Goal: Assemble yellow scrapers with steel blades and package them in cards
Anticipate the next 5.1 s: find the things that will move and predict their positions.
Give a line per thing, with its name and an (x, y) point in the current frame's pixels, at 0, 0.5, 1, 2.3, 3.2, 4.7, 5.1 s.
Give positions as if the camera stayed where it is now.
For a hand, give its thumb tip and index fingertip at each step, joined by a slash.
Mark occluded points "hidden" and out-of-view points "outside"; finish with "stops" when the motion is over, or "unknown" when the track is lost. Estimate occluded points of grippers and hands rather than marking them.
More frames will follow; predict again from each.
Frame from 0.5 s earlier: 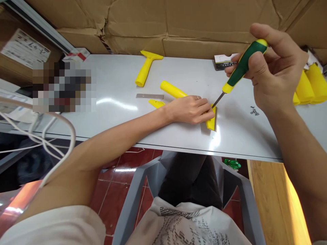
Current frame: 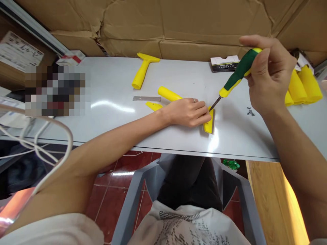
green and yellow screwdriver: (234, 80) (231, 79) (233, 77) (232, 82) hidden (259, 98) (235, 106)
long-handled yellow scraper: (186, 105) (186, 104) (186, 104) (185, 104) (183, 103) (185, 95) (185, 96)
left hand: (207, 111)/(201, 115) (207, 111)/(200, 115) (207, 110)/(201, 115) (205, 110)/(201, 114) (203, 106)/(200, 110) (200, 101)/(214, 96) (200, 101)/(212, 95)
right hand: (255, 57)/(243, 37) (253, 56)/(243, 38) (251, 60)/(244, 47) (246, 61)/(243, 49) unknown

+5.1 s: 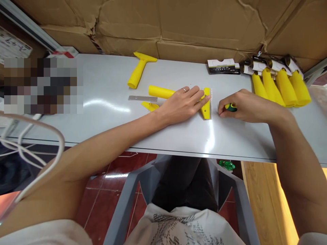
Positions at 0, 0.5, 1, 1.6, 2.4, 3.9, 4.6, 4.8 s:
green and yellow screwdriver: (231, 108) (223, 107) (220, 106) (220, 104) (230, 102) (277, 84) (268, 79) (250, 84)
long-handled yellow scraper: (182, 97) (182, 97) (181, 97) (181, 98) (181, 95) (179, 100) (188, 128) (187, 129)
small steel screw: (219, 114) (207, 110) hidden hidden hidden (207, 86) (212, 124) (212, 125)
left hand: (197, 102)/(209, 97) (200, 101)/(204, 97) (199, 98)/(205, 93) (196, 98)/(206, 93) (196, 93)/(204, 90) (206, 75)/(199, 79) (215, 116)/(207, 111) (214, 118)/(207, 113)
right hand: (224, 115)/(222, 117) (212, 108)/(208, 113) (209, 104)/(207, 109) (207, 102)/(204, 107) (214, 104)/(204, 102) (274, 69)/(280, 62) (293, 55)/(306, 45) (267, 60)/(282, 57)

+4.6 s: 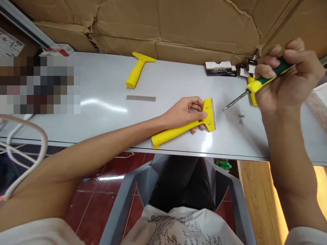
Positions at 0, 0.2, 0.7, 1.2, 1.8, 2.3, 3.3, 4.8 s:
green and yellow screwdriver: (262, 82) (245, 86) (241, 88) (243, 87) (243, 87) (245, 89) (256, 84) (230, 86)
long-handled yellow scraper: (186, 127) (185, 128) (183, 130) (183, 129) (183, 130) (184, 130) (177, 100) (176, 97)
small steel screw: (209, 123) (209, 125) (208, 127) (208, 127) (209, 127) (210, 128) (197, 97) hidden
left hand: (213, 116)/(205, 111) (211, 118)/(205, 113) (215, 120)/(206, 114) (215, 117)/(204, 115) (219, 118)/(203, 114) (219, 120)/(205, 117) (200, 80)/(193, 86) (198, 117)/(189, 115)
right hand: (284, 59)/(296, 51) (261, 64)/(274, 61) (254, 65)/(265, 62) (256, 64)/(268, 63) (257, 63)/(266, 63) (262, 59)/(268, 65) (270, 62)/(283, 61) (234, 63)/(250, 64)

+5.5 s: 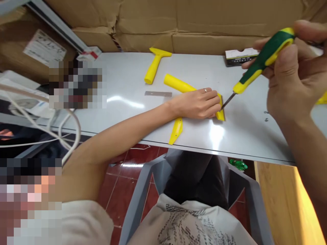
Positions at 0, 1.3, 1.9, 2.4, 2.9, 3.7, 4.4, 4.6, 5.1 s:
green and yellow screwdriver: (253, 72) (258, 71) (260, 74) (255, 72) (251, 72) (258, 75) stops
right hand: (277, 47)/(308, 32) (308, 28)/(299, 31) (296, 57)/(299, 26) (295, 52)/(287, 29) (293, 54)/(285, 26) (276, 64)/(290, 37) (283, 63)/(289, 19) (293, 61)/(288, 19) (277, 73)/(286, 19)

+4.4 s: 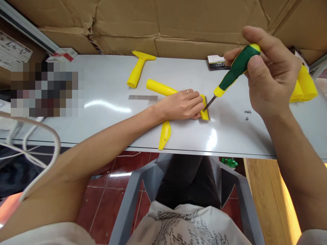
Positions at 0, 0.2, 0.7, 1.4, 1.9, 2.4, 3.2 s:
green and yellow screwdriver: (229, 79) (231, 81) (229, 79) (230, 82) (230, 78) (262, 63) (232, 102)
long-handled yellow scraper: (178, 95) (178, 94) (178, 96) (178, 96) (176, 95) (175, 93) (171, 92)
left hand: (203, 112)/(196, 109) (203, 112)/(196, 109) (204, 110)/(196, 109) (203, 111)/(196, 108) (202, 109)/(196, 106) (200, 109)/(195, 105) (197, 102)/(205, 101)
right hand: (249, 70)/(249, 34) (256, 69)/(248, 33) (245, 79)/(247, 33) (235, 75)/(242, 49) (238, 71)/(249, 38) (228, 67)/(236, 38) (221, 90)/(222, 86)

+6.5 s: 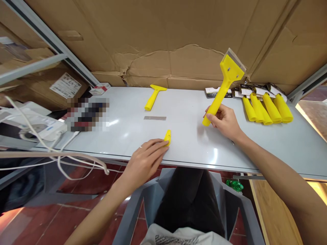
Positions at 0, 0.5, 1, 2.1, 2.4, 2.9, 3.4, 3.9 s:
long-handled yellow scraper: (221, 95) (245, 83) (249, 82) (263, 77) (255, 89) (237, 95) (239, 97) (236, 95)
yellow plastic clamp plate: (168, 139) (155, 131) stops
black and white packaging card: (214, 93) (214, 93) (214, 93) (210, 95) (205, 104) (200, 110) (206, 105) (210, 108)
right hand: (206, 116)/(207, 114) (221, 101)/(223, 101) (223, 101)/(225, 99) (237, 87)/(242, 89) (235, 91)/(233, 92) (222, 95)/(218, 100) (220, 97)/(220, 103) (220, 98)/(216, 100)

